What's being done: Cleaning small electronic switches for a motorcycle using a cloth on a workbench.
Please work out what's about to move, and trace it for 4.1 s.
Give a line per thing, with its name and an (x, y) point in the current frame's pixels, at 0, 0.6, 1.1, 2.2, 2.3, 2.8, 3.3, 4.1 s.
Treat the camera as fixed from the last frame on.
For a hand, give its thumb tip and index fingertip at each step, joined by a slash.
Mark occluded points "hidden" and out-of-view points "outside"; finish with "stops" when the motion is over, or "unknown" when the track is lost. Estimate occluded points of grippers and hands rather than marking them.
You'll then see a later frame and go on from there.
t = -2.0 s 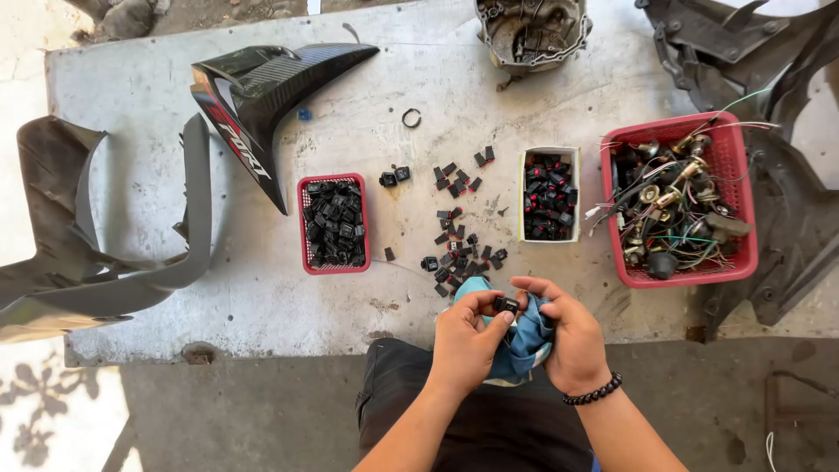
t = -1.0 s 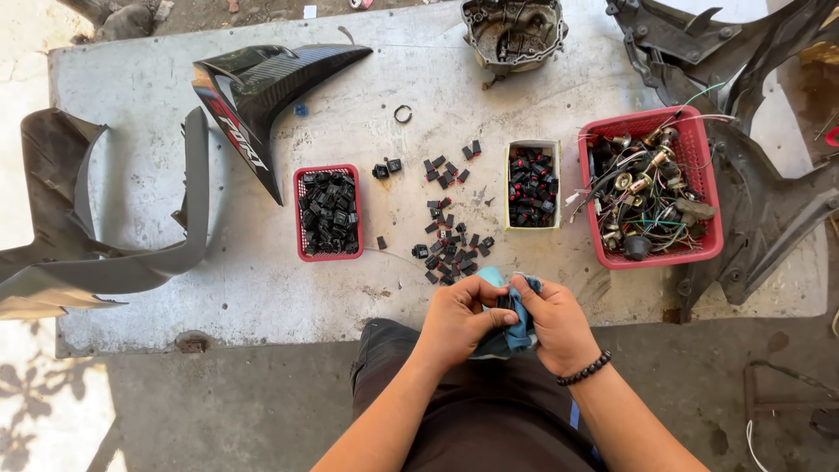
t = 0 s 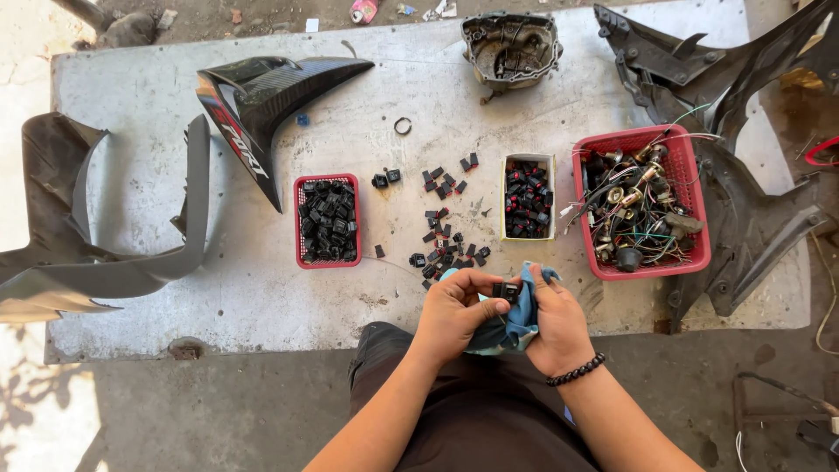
blue patterned cloth: (514, 320) (519, 311) (515, 307) (506, 304) (512, 301) (507, 314) (510, 299) (501, 317)
black rocker switch: (506, 291) (506, 275) (498, 269) (499, 267) (499, 269) (508, 273) (492, 261) (492, 266)
left hand: (519, 304)/(508, 280) (502, 284)/(504, 261) (499, 275)/(499, 260) (504, 270)/(508, 270) (503, 271)/(506, 268) (510, 281)/(508, 278) (490, 255)/(495, 277) (493, 270)/(495, 266)
right hand: (542, 260)/(520, 279) (536, 256)/(534, 272) (529, 260)/(519, 263) (518, 270)/(516, 269) (539, 257)/(529, 251) (516, 274)/(519, 280) (537, 246)/(527, 246) (518, 262)/(515, 260)

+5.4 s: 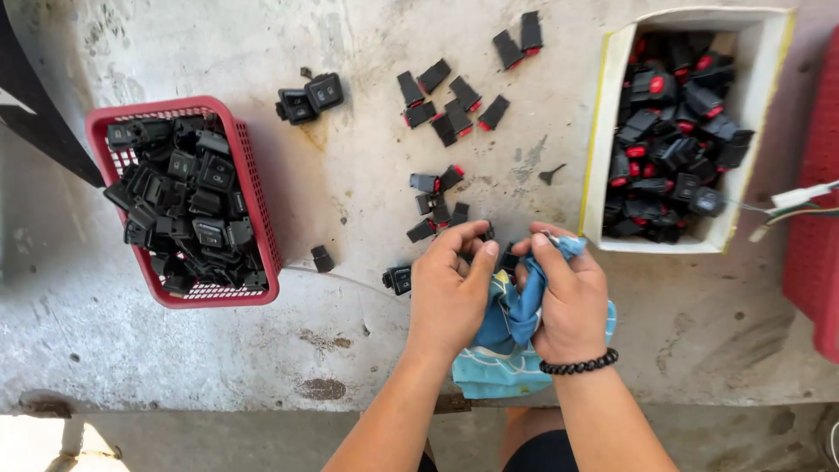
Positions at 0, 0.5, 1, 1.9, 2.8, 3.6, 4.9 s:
blue patterned cloth: (511, 321) (494, 326) (493, 323) (530, 320) outside outside outside
black rocker switch: (486, 235) (456, 223) (461, 226) (518, 214) (586, 382) outside outside
left hand: (489, 249)/(488, 229) (463, 237)/(448, 205) (451, 234)/(451, 225) (511, 238)/(491, 195) (600, 429)/(573, 363) outside outside
right hand: (539, 239)/(539, 229) (484, 221)/(484, 210) (488, 230)/(476, 222) (537, 213)/(525, 193) (713, 406)/(605, 325) outside unknown

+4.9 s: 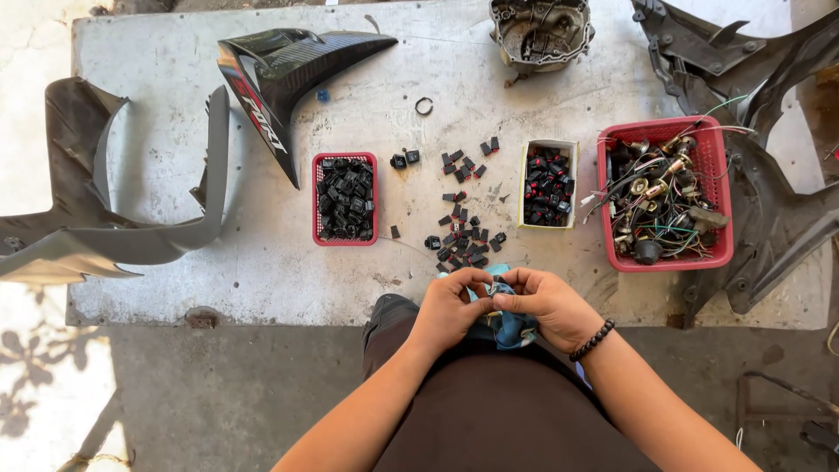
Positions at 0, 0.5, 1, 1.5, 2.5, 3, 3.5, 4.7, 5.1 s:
blue patterned cloth: (507, 323) (508, 317) (509, 313) (521, 295) (513, 305) (517, 310) (521, 307) (517, 297) (513, 295)
black rocker switch: (490, 290) (486, 283) (496, 284) (497, 270) (504, 272) (501, 270) (506, 273) (501, 262) (502, 263)
left hand: (498, 305)/(494, 286) (501, 297)/(492, 281) (504, 300)/(492, 283) (503, 287)/(491, 269) (506, 286)/(495, 273) (509, 287)/(499, 274) (506, 290)/(501, 271) (496, 269)/(505, 258) (494, 268)/(499, 256)
right hand: (489, 296)/(495, 288) (487, 285)/(501, 288) (506, 259)/(506, 282) (552, 231)/(508, 256) (511, 252)/(509, 270) (502, 265)/(501, 276) (518, 258)/(508, 263) (529, 247)/(515, 263) (517, 264)/(522, 255)

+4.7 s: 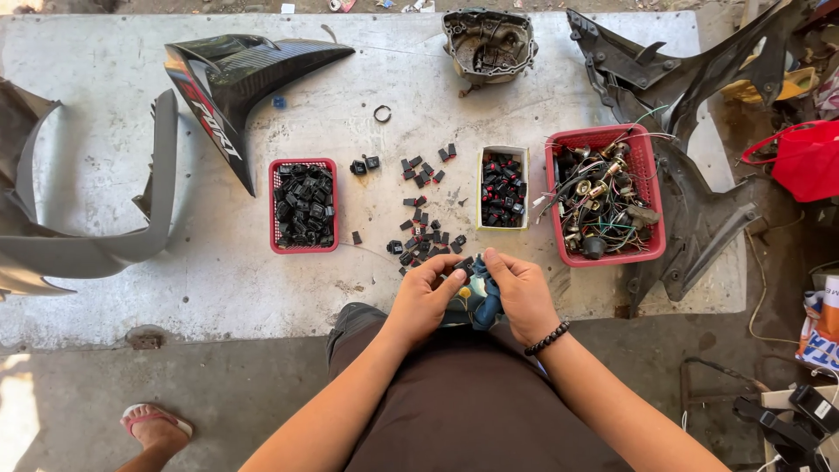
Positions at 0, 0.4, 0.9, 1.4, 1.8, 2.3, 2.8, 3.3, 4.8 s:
blue patterned cloth: (481, 299) (478, 297) (482, 313) (483, 300) (487, 300) (475, 300) (465, 248) (453, 254) (431, 267)
black rocker switch: (465, 266) (466, 267) (471, 275) (478, 274) (471, 263) (468, 262) (456, 207) (467, 216) hidden
left hand: (461, 273)/(469, 262) (459, 273)/(463, 261) (477, 290)/(471, 280) (477, 284)/(472, 274) (467, 270)/(464, 259) (463, 270)/(458, 256) (452, 214)/(449, 207) (460, 215)/(459, 207) (434, 224)/(427, 217)
right hand: (491, 251)/(478, 267) (480, 267)/(484, 259) (478, 263)/(474, 278) (490, 245)/(474, 263) (486, 251)/(480, 259) (474, 270)/(473, 268) (483, 239)/(475, 219) (477, 230)/(474, 229) (438, 224)/(437, 219)

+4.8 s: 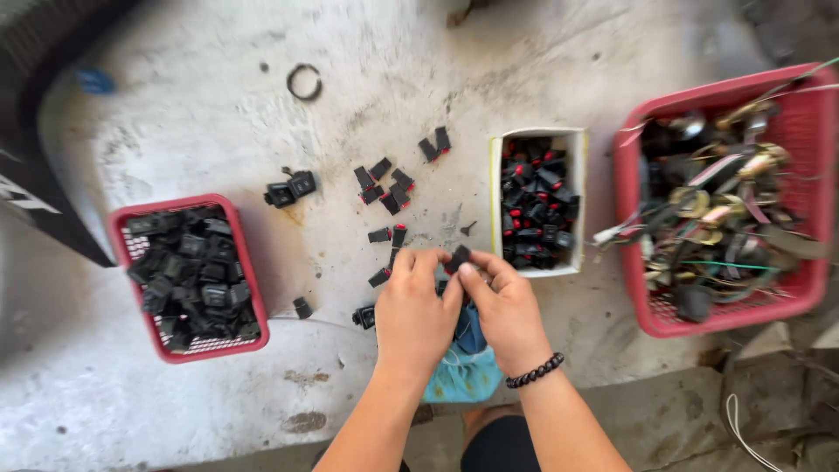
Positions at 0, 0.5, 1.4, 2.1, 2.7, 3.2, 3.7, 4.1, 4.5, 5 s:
blue patterned cloth: (463, 359) outside outside outside outside outside outside outside outside outside
black switch with red button: (456, 260) outside outside outside outside outside outside outside outside outside
left hand: (462, 276)/(448, 262) outside outside outside outside outside outside outside outside outside
right hand: (468, 268)/(464, 251) outside outside outside outside outside outside outside outside outside

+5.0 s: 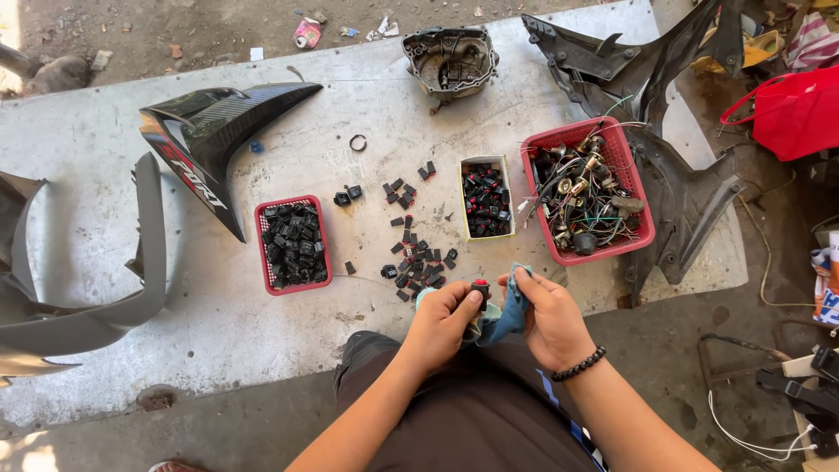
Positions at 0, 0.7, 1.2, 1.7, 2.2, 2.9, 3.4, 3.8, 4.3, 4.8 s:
blue patterned cloth: (502, 317) (483, 314) (494, 307) (484, 319) (487, 323) (479, 324) (491, 322) (488, 326) (474, 336) (470, 279)
black switch with red button: (480, 292) (474, 293) (465, 279) (473, 296) (473, 294) (476, 288) (479, 284) (476, 287) (473, 293) (469, 245)
left hand: (476, 295)/(491, 304) (476, 303)/(479, 317) (456, 286)/(474, 300) (478, 296)/(482, 328) (479, 291)/(489, 320) (485, 307)/(480, 337) (478, 293)/(485, 319) (486, 299)/(476, 306) (469, 309)/(462, 307) (470, 253)/(464, 250)
right hand: (522, 267)/(505, 281) (482, 287)/(475, 285) (509, 273)/(511, 282) (488, 289)/(477, 294) (489, 287)/(479, 281) (489, 278)/(478, 297) (510, 271)/(496, 302) (500, 280)/(496, 282) (469, 305)/(465, 296) (478, 249)/(467, 244)

